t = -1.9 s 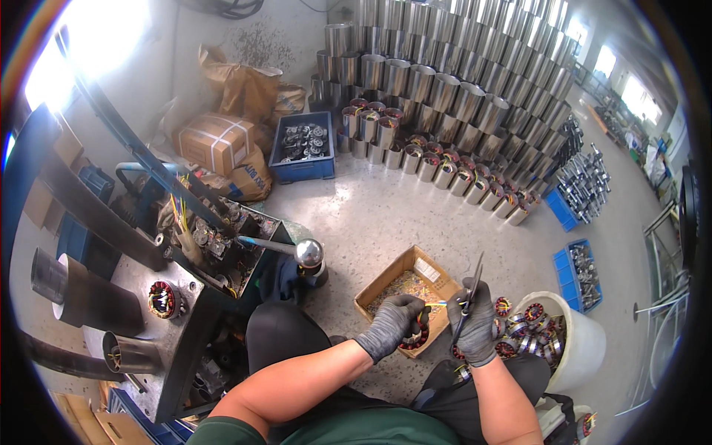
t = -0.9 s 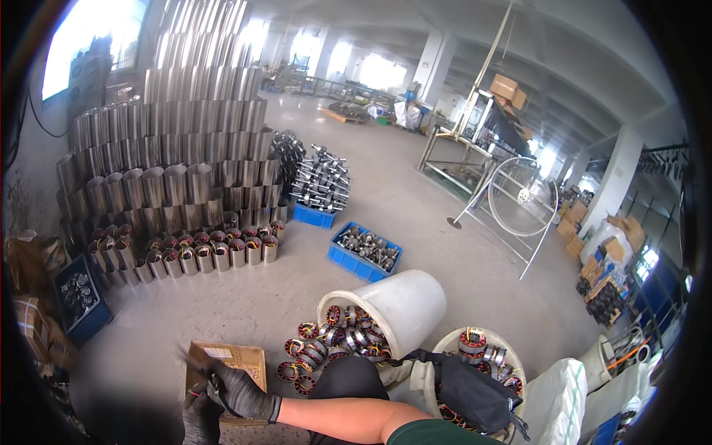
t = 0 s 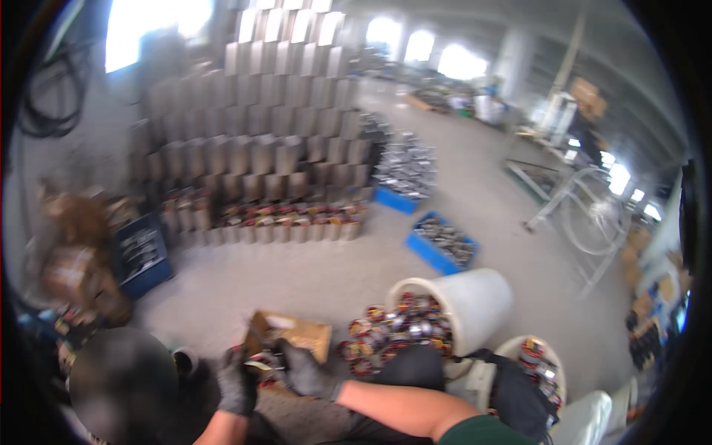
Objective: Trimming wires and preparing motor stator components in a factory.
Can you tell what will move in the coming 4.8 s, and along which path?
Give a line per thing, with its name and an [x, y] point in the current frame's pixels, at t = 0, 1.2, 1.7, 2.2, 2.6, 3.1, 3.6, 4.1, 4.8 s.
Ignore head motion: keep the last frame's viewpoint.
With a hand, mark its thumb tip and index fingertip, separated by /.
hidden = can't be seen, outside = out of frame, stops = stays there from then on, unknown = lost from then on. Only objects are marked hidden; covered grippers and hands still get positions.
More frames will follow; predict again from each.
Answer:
large black-handled scissors: [270, 354] [308, 362] [299, 361] [298, 369] [297, 371] [299, 363] [296, 368] [295, 363] [318, 335]
red-wound motor stator with lead wires: [265, 375] [282, 380] [264, 366] [270, 371] [272, 373] [261, 367] [267, 368] [265, 375] outside
left hand: [249, 357]/[249, 350] [281, 361]/[285, 364] [267, 354]/[270, 356] [269, 358]/[273, 359] [273, 361]/[275, 362] [268, 358]/[271, 360] [274, 362]/[276, 365] [259, 356]/[263, 360] outside
right hand: [268, 358]/[265, 348] [307, 374]/[304, 372] [299, 375]/[293, 367] [302, 383]/[295, 380] [301, 386]/[295, 386] [299, 382]/[295, 371] [295, 377]/[295, 376] [297, 377]/[294, 376] [312, 341]/[308, 334]

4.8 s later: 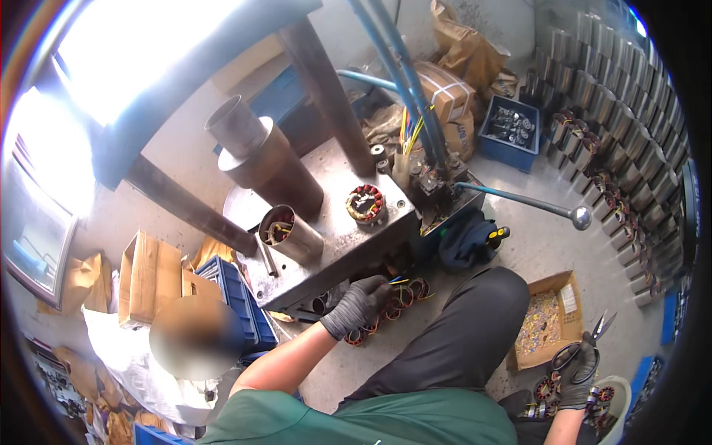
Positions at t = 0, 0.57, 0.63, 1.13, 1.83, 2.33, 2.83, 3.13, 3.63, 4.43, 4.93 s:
large black-handled scissors: [591, 339] [588, 339] [587, 338] [590, 335] [603, 320] [603, 325] stops
red-wound motor stator with lead wires: [380, 298] [393, 268] [391, 265] hidden hidden hidden hidden hidden hidden hidden hidden
red-wound motor stator with lead wires: [365, 206] [365, 206] [365, 206] [357, 206] [589, 309] [579, 328] [572, 328] [577, 326] [582, 326] [577, 328] [573, 324]
left hand: [389, 287]/[394, 289] [370, 304]/[373, 291] [375, 303]/[380, 288] [366, 215]/[347, 195] [584, 328]/[588, 314] [569, 349]/[577, 336] [573, 323]/[575, 322] [572, 306]/[574, 306] [575, 306]/[578, 303] [574, 320]/[576, 317] [575, 306]/[573, 310]
right hand: [586, 339]/[585, 330] [584, 342]/[582, 332] [583, 340]/[581, 330] [583, 337]/[583, 327] [611, 319]/[591, 304] [601, 325]/[589, 313] [592, 324]/[585, 313] [598, 322]/[588, 312] [599, 323]/[595, 316] [601, 326]/[593, 317] [599, 322]/[590, 311]

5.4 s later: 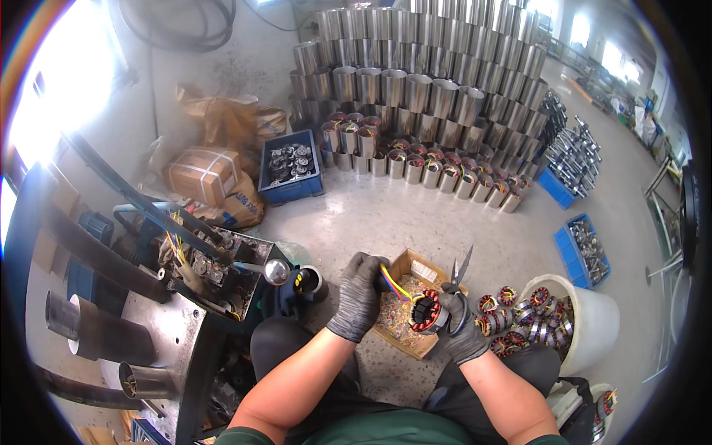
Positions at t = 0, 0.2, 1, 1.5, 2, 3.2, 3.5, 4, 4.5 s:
large black-handled scissors: [454, 287] [464, 290] [446, 299] [428, 307] [428, 312] [441, 296] [443, 301] [431, 293] [429, 293]
red-wound motor stator with lead wires: [428, 311] [437, 306] [415, 318] [393, 314] [389, 314] [403, 326] [432, 334] [412, 329] [412, 327]
left hand: [376, 258]/[384, 264] [390, 277]/[399, 275] [414, 296]/[420, 292] [403, 295]/[406, 290] [403, 297]/[405, 294] [411, 310]/[409, 313] [424, 323]/[421, 324] [408, 321]/[408, 312] [404, 312]/[406, 312]
right hand: [446, 294]/[437, 289] [453, 288]/[444, 289] [431, 301]/[437, 292] [422, 316]/[418, 311] [424, 321]/[419, 317] [424, 311]/[432, 291] [429, 324]/[424, 314] [419, 293]/[421, 286] [413, 294]/[417, 287]

